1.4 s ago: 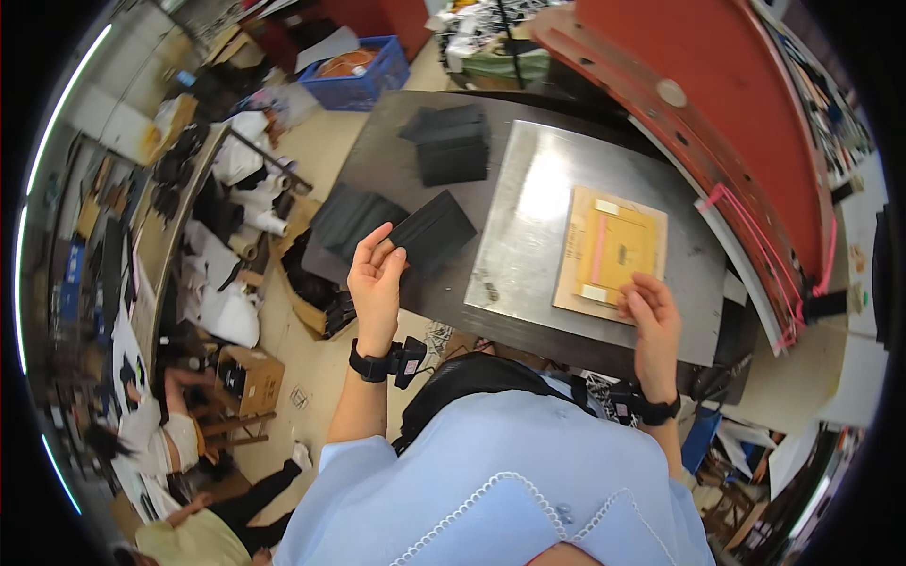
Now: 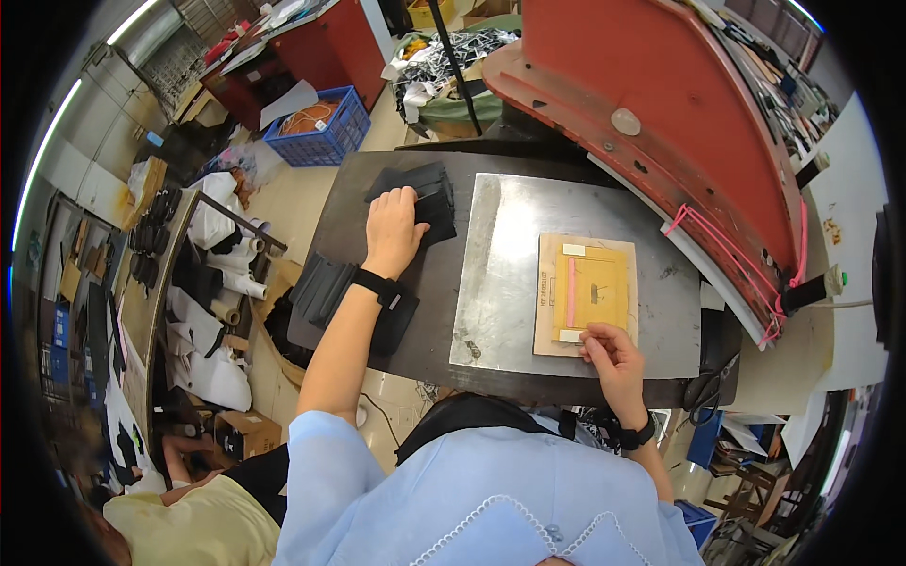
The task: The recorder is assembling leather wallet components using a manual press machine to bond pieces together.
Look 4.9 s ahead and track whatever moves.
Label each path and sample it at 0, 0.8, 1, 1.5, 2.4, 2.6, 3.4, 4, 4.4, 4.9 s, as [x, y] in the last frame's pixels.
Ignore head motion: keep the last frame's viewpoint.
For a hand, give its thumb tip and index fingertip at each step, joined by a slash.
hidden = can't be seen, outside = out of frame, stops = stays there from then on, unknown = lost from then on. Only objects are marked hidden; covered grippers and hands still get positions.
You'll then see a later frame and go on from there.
black leather wallet panel with white backing: [428, 214] [565, 322] [598, 332] [602, 326] [592, 293] [592, 293] [590, 292] [591, 293] [589, 293] [584, 299]
left hand: [425, 226]/[416, 202] [535, 348]/[550, 346] [545, 356]/[574, 338] [567, 317]/[567, 293] [561, 311]/[564, 288] [563, 308]/[569, 280] [563, 321]/[567, 276] [570, 320]/[574, 289] stops
right hand: [592, 342]/[589, 327] [620, 356]/[589, 349] [620, 346]/[605, 329] [626, 334]/[616, 332] [608, 303]/[610, 307] [607, 305]/[610, 308] [606, 302]/[610, 305] [612, 299]/[613, 282] [605, 301]/[602, 275] [595, 307]/[587, 275]

